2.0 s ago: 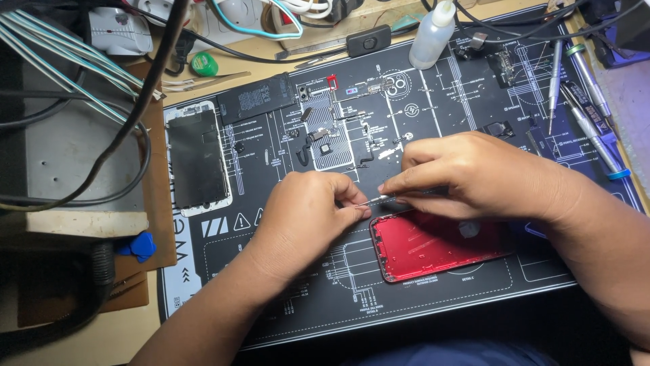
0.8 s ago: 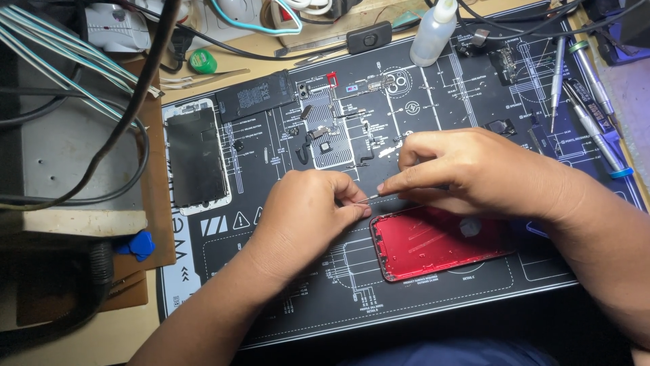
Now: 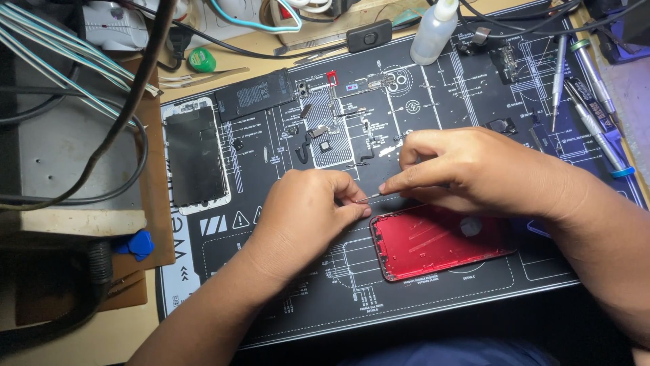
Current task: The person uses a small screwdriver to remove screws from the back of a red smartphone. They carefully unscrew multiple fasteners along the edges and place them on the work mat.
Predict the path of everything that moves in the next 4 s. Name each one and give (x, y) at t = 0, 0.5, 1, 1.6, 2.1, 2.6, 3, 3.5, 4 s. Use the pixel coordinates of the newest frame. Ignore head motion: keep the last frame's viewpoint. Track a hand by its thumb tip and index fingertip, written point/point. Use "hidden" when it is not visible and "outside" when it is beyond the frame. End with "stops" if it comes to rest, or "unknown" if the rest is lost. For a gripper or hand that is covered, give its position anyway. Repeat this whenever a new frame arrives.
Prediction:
silver screwdriver with red cap: (389, 192) (388, 192) (385, 191) (401, 189) (401, 190) (402, 190) (404, 189) (429, 147) (432, 138)
left hand: (368, 209)/(362, 209) (369, 208)/(363, 209) (368, 209)/(363, 206) (367, 209)/(364, 206) (367, 209)/(362, 205) (367, 209)/(364, 206) (368, 210)/(363, 205) (391, 212)/(384, 213) (400, 218)/(387, 217)
right hand: (409, 193)/(384, 191) (409, 195)/(385, 191) (409, 193)/(385, 189) (425, 191)/(398, 185) (425, 194)/(399, 188) (424, 193)/(399, 188) (426, 192)/(400, 187) (446, 154)/(423, 141) (443, 148)/(422, 133)

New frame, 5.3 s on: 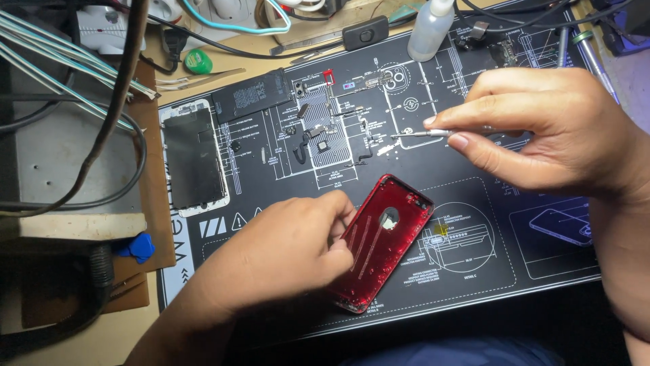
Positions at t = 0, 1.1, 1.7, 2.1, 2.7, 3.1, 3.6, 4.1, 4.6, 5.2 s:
red smartphone back housing: (378, 244) (347, 225) stops
silver screwdriver with red cap: (445, 133) (344, 268) (336, 267) (333, 267) (465, 164) (470, 135) (485, 83) (453, 66) (465, 62) (457, 67)
left hand: (337, 247)/(343, 237) (335, 252)/(320, 198) (324, 243)/(321, 189) (320, 244)/(320, 192) (315, 245)/(318, 195) (317, 247)/(316, 200) (318, 246)/(322, 191) (316, 246)/(319, 198) stops
right hand: (453, 136)/(433, 123) (396, 276)/(348, 256) (375, 284)/(340, 256) (375, 277)/(340, 256) (463, 179)/(463, 163) (500, 156)/(455, 137) (476, 104)/(452, 87) (436, 80)/(435, 45) (448, 71)/(496, 24) (442, 79)/(485, 21)

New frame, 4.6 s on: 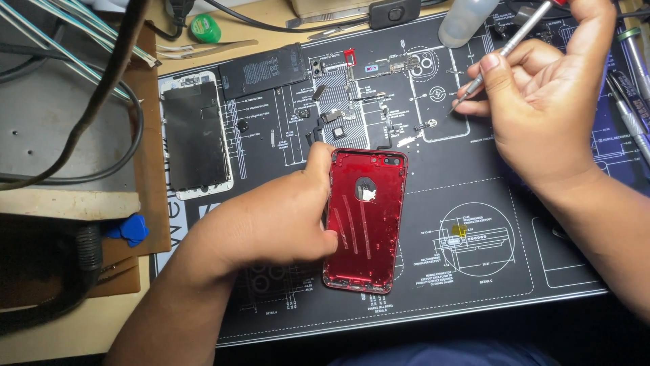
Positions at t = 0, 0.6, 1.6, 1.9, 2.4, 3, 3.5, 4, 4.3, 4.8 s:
silver screwdriver with red cap: (508, 49) (500, 54) (497, 55) (496, 56) (510, 54) (499, 137) (408, 247) (364, 274) (350, 265) (347, 261)
left hand: (328, 236)/(333, 187) (327, 235)/(331, 189) (328, 237)/(332, 188) (328, 237)/(332, 187) (328, 237)/(332, 188) (323, 236)/(334, 178) (324, 235)/(335, 172) (323, 234)/(332, 178) (325, 234)/(330, 184) (328, 236)/(329, 183)
right hand: (486, 59)/(552, 7) (479, 66)/(541, 2) (477, 66)/(535, 2) (475, 67)/(534, 2) (489, 63)/(564, 8) (501, 139)/(501, 128) (413, 256)/(400, 256) (399, 285)/(359, 256) (394, 279)/(353, 253) (388, 277)/(353, 248)

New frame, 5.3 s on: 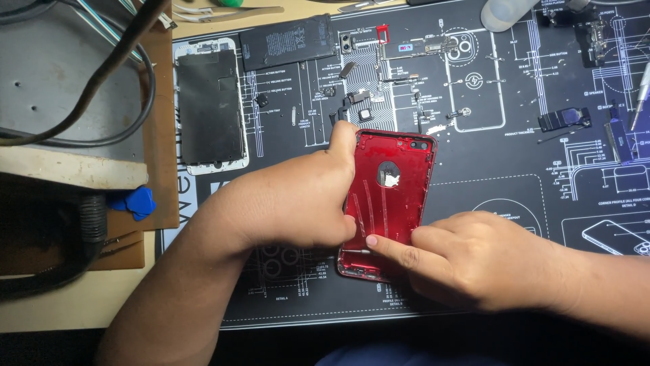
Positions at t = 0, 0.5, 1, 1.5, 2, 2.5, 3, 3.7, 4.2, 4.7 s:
silver screwdriver with red cap: (366, 251) (366, 251) (365, 253) (377, 255) (383, 259) (381, 257) (368, 255) (401, 260) (388, 257) (375, 255)
right hand: (409, 269)/(373, 240) (409, 264)/(373, 240) (411, 261)/(376, 247) (412, 265)/(395, 252) (399, 266)/(401, 262) (399, 275)/(386, 261) (397, 270)/(377, 254) (396, 273)/(381, 251) (400, 274)/(393, 262) (402, 264)/(389, 253)

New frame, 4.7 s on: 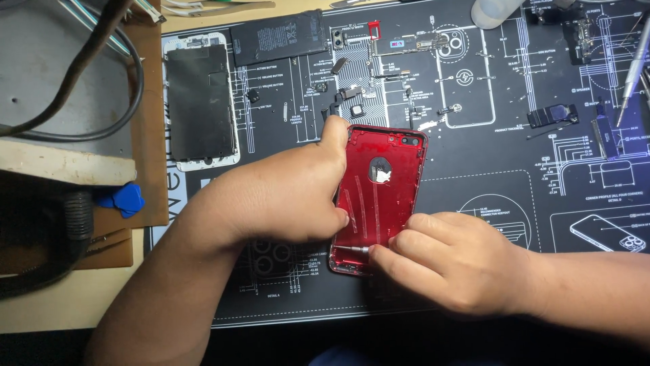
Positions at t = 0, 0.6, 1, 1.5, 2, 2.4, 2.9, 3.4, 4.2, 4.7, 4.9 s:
red smartphone back housing: (378, 202) (376, 202) (389, 197) (408, 233) (409, 247) (410, 249) (405, 237) (400, 221) (389, 248) stops
silver screwdriver with red cap: (366, 250) (364, 249) (401, 249) (469, 264) (469, 268) (471, 262) (460, 228) outside (554, 67) (538, 47) (543, 50)
left hand: (340, 215)/(348, 163) (337, 218)/(345, 165) (350, 212)/(359, 148) (369, 229)/(420, 155) (366, 244)/(423, 168) (366, 242)/(423, 151) (365, 238)/(400, 162) (362, 190)/(412, 163) (373, 219)/(388, 213) (367, 218)/(371, 207) (356, 192)/(352, 193)
right hand: (392, 258)/(379, 248) (387, 256)/(379, 246) (417, 266)/(417, 241) (459, 296)/(445, 221) (460, 298)/(443, 230) (475, 286)/(443, 233) (455, 244)/(442, 208) outside (534, 88)/(575, 96) (522, 71)/(548, 84) (514, 75)/(552, 87)

